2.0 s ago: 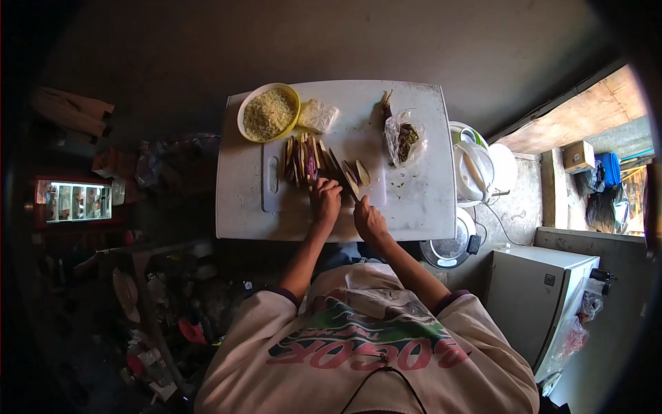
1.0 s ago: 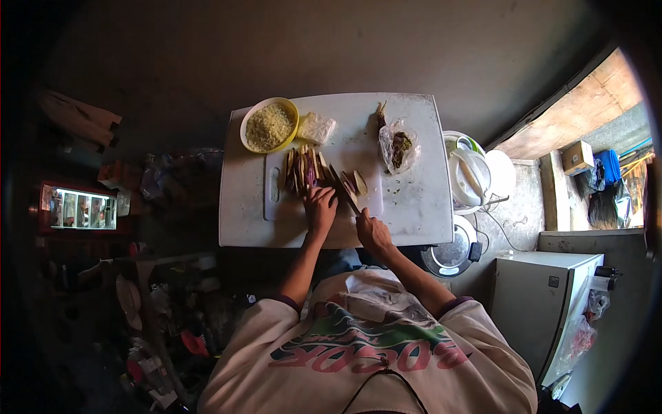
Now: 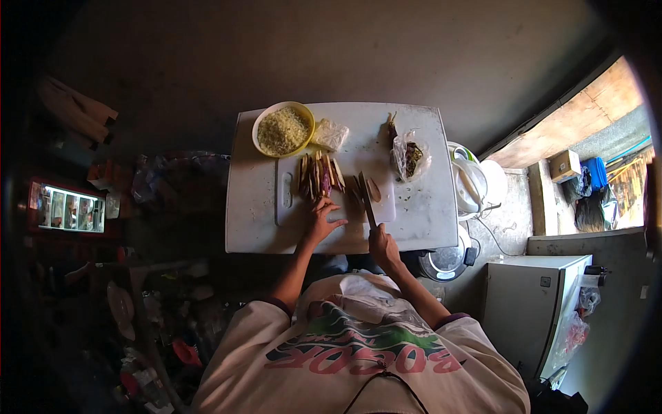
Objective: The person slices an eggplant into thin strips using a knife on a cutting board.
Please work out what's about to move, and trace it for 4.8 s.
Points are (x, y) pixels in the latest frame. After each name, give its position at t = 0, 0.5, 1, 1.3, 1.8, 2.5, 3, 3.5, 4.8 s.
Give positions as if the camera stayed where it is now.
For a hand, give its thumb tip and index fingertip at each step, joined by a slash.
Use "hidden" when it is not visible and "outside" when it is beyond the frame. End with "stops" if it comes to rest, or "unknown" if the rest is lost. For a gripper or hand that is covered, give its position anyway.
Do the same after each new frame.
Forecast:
kitchen knife: (368, 205) (345, 198) (379, 189) (395, 189) (394, 186) (387, 191) (386, 201) (381, 204) (381, 209)
short eggplant piece: (374, 189) (374, 189) (374, 189) (376, 190) (373, 186) (367, 188) (369, 193) (365, 197) (362, 200)
small bunch of eggplant strips: (358, 191) (334, 177) (340, 172) stops
left hand: (346, 222)/(339, 209) (345, 221)/(333, 210) (366, 212)/(356, 204) (384, 200)/(375, 171) (384, 198)/(373, 174) (370, 197)/(363, 173) (370, 200)/(368, 181) (363, 201)/(365, 191) (356, 202)/(360, 192)
right hand: (373, 232)/(379, 232) (347, 221)/(352, 223) (383, 214)/(389, 217) (400, 211)/(405, 215) (404, 208)/(407, 212) (397, 215)/(401, 216) (395, 223)/(403, 222) (388, 231)/(395, 229) (390, 235)/(395, 236)

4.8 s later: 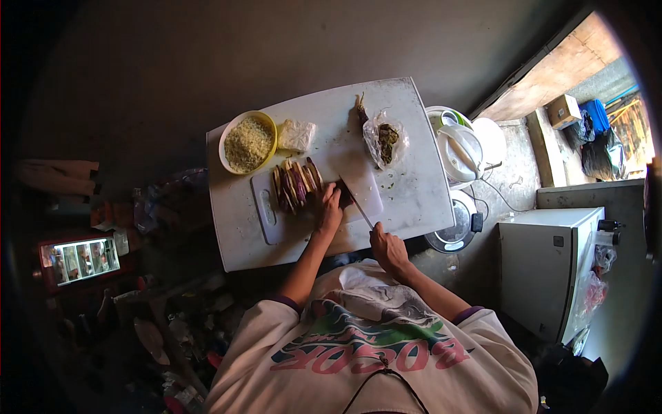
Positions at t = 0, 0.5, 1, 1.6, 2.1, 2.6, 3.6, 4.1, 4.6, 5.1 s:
kitchen knife: (360, 208) (360, 209) (345, 184) (344, 184) (346, 187) (346, 186) (352, 189) (353, 198) (355, 202) (343, 182)
right hand: (373, 234)/(380, 233) (371, 234)/(378, 229) (354, 206)/(360, 201) (355, 207)/(361, 204) (359, 210)/(365, 206) (358, 208)/(366, 200) (365, 212)/(373, 210) (365, 222)/(373, 219) (367, 227)/(374, 220) (352, 207)/(359, 198)

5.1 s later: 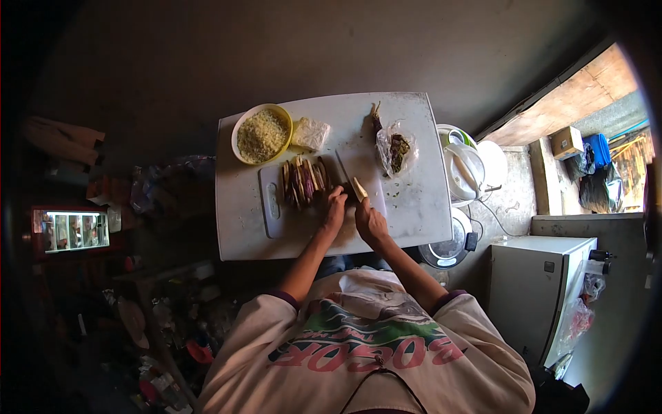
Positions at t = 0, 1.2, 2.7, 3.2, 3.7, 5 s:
kitchen knife: (352, 184) (355, 191) (355, 197) (359, 194) (358, 201) (348, 185)
right hand: (358, 210)/(366, 203) (364, 218)/(370, 218) (364, 222)/(370, 215) (368, 217)/(374, 216) (366, 226)/(373, 223) (357, 210)/(363, 205)

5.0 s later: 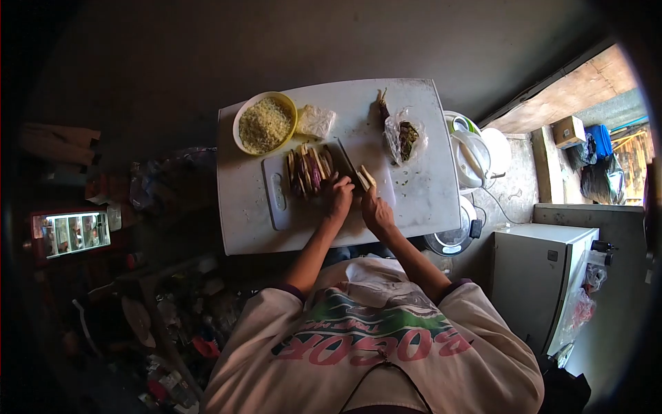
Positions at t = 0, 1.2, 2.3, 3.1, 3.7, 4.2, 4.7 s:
kitchen knife: (356, 174) (374, 182) (365, 185) (360, 178) (359, 174) (373, 172) (368, 191)
left hand: (350, 188)/(353, 186) (363, 195)/(356, 181) (357, 188)/(353, 180) (354, 192)/(350, 187) (354, 189)/(351, 185) (349, 173)/(342, 166) (342, 201)/(334, 190)
right hand: (365, 199)/(371, 194) (388, 204)/(395, 205) (375, 208)/(382, 208) (369, 201)/(375, 201) (369, 198)/(375, 196) (383, 198)/(388, 196) (364, 219)/(370, 220)

